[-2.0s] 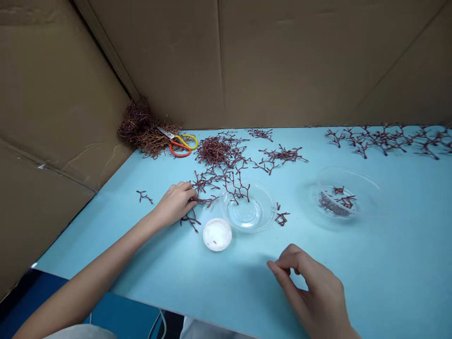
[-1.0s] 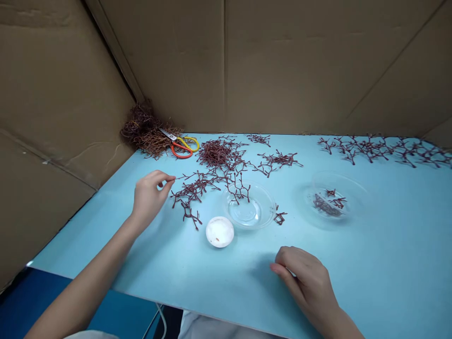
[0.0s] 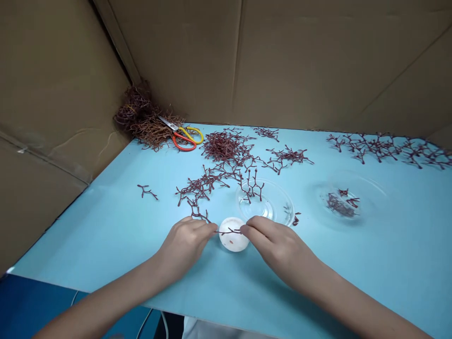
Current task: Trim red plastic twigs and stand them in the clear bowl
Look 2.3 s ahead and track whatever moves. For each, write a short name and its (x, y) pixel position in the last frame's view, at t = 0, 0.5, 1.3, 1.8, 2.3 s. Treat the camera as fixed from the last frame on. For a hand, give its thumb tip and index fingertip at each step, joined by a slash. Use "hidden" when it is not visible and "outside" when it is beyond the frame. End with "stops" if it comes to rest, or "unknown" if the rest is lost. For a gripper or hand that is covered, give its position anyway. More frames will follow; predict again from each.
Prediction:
red plastic twig: (229, 232) (226, 231) (191, 223) (159, 160) (150, 159)
scissors with red and yellow handles: (182, 135) (182, 135) (182, 135) (178, 132) (179, 118)
left hand: (215, 229)/(219, 234) (211, 233)/(214, 240) (213, 228)/(219, 235) (167, 158)/(170, 169) (162, 162)/(165, 164)
right hand: (251, 231)/(244, 237) (243, 230)/(236, 236) (210, 225)/(201, 217) (173, 131)/(178, 132) (171, 119)/(175, 115)

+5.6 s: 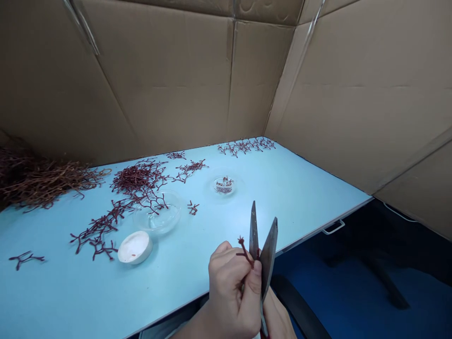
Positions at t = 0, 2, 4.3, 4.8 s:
red plastic twig: (248, 257) (239, 253) (203, 230) (229, 233)
scissors with red and yellow handles: (262, 282) (263, 294) (279, 281) (275, 275)
left hand: (255, 261)/(245, 296) (249, 261)/(240, 295) (193, 244)/(193, 239) (218, 239)/(217, 238)
right hand: (238, 316)/(236, 257) outside/(243, 304) (321, 322)/(279, 287) unknown

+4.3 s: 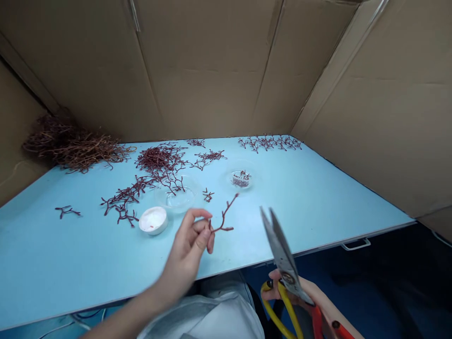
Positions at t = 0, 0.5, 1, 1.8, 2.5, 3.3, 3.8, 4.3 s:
red plastic twig: (224, 217) (244, 224) (238, 222) (251, 244) (249, 245) (253, 245) (258, 246) (262, 242)
scissors with red and yellow handles: (291, 284) (292, 277) (275, 298) (264, 291) (262, 292) (263, 296) (259, 295) (257, 290)
left hand: (214, 228)/(212, 223) (234, 229)/(233, 228) (216, 215)/(216, 225) (229, 235)/(229, 235) (229, 235)/(227, 237) (229, 236)/(227, 245) (230, 237)/(226, 246) (226, 237)/(222, 248)

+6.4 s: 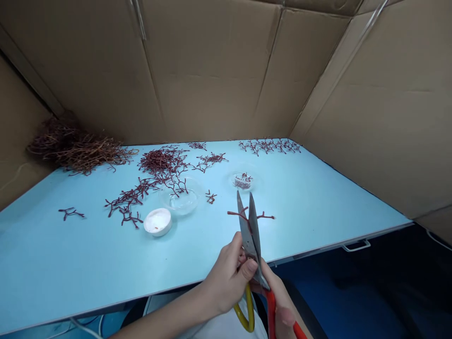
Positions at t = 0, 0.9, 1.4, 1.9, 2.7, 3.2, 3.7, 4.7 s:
red plastic twig: hidden (222, 199) (223, 207) (223, 207) (223, 207) (223, 207) (220, 205) (151, 211)
scissors with red and yellow handles: hidden (245, 237) (291, 220) (244, 214) (63, 154) (72, 162) (80, 169) (80, 169)
left hand: (257, 258)/(257, 255) (241, 221)/(238, 229) (250, 240)/(247, 235) (189, 238)/(199, 243) (14, 144)/(26, 149) unknown

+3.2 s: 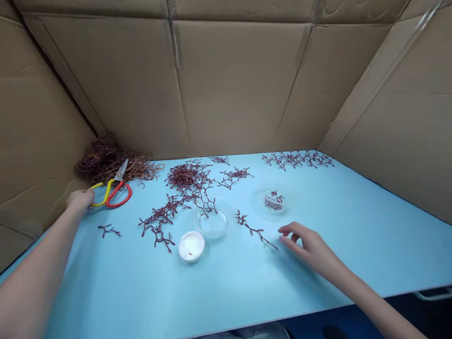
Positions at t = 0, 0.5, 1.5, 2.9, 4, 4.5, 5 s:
red plastic twig: (260, 234) (260, 235) (189, 241) (193, 242) (198, 236) (199, 244) (200, 243)
right hand: (281, 235)/(279, 237) (271, 235)/(270, 245) (205, 238)/(210, 253) (208, 245)/(208, 257) (216, 240)/(211, 243) (217, 248)/(207, 250) (219, 246)/(208, 249)

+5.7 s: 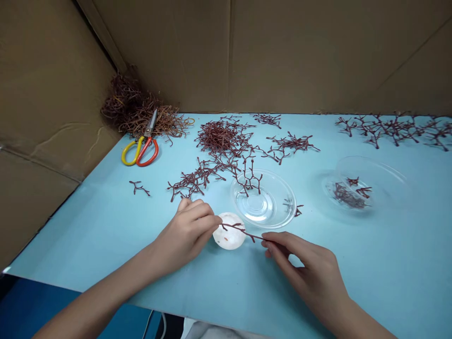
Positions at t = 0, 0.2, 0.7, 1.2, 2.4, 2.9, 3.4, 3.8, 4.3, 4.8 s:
red plastic twig: (242, 232) (234, 228) (228, 234) (229, 236) (231, 229) (231, 229) (231, 229) (231, 234) (234, 239) (235, 239)
left hand: (214, 221)/(222, 227) (210, 219)/(216, 223) (207, 220)/(214, 229) (208, 222)/(215, 231) (205, 217)/(213, 221) (209, 220)/(213, 223) (206, 214)/(213, 223) (215, 225)/(216, 233) (213, 227)/(222, 237) (213, 229)/(219, 237)
right hand: (272, 241)/(261, 240) (261, 241)/(250, 241) (251, 245)/(242, 242) (252, 244)/(244, 240) (256, 237)/(250, 240) (264, 238)/(253, 245) (262, 241)/(253, 244) (266, 243)/(247, 245) (270, 241)/(249, 244) (270, 250)/(254, 252)

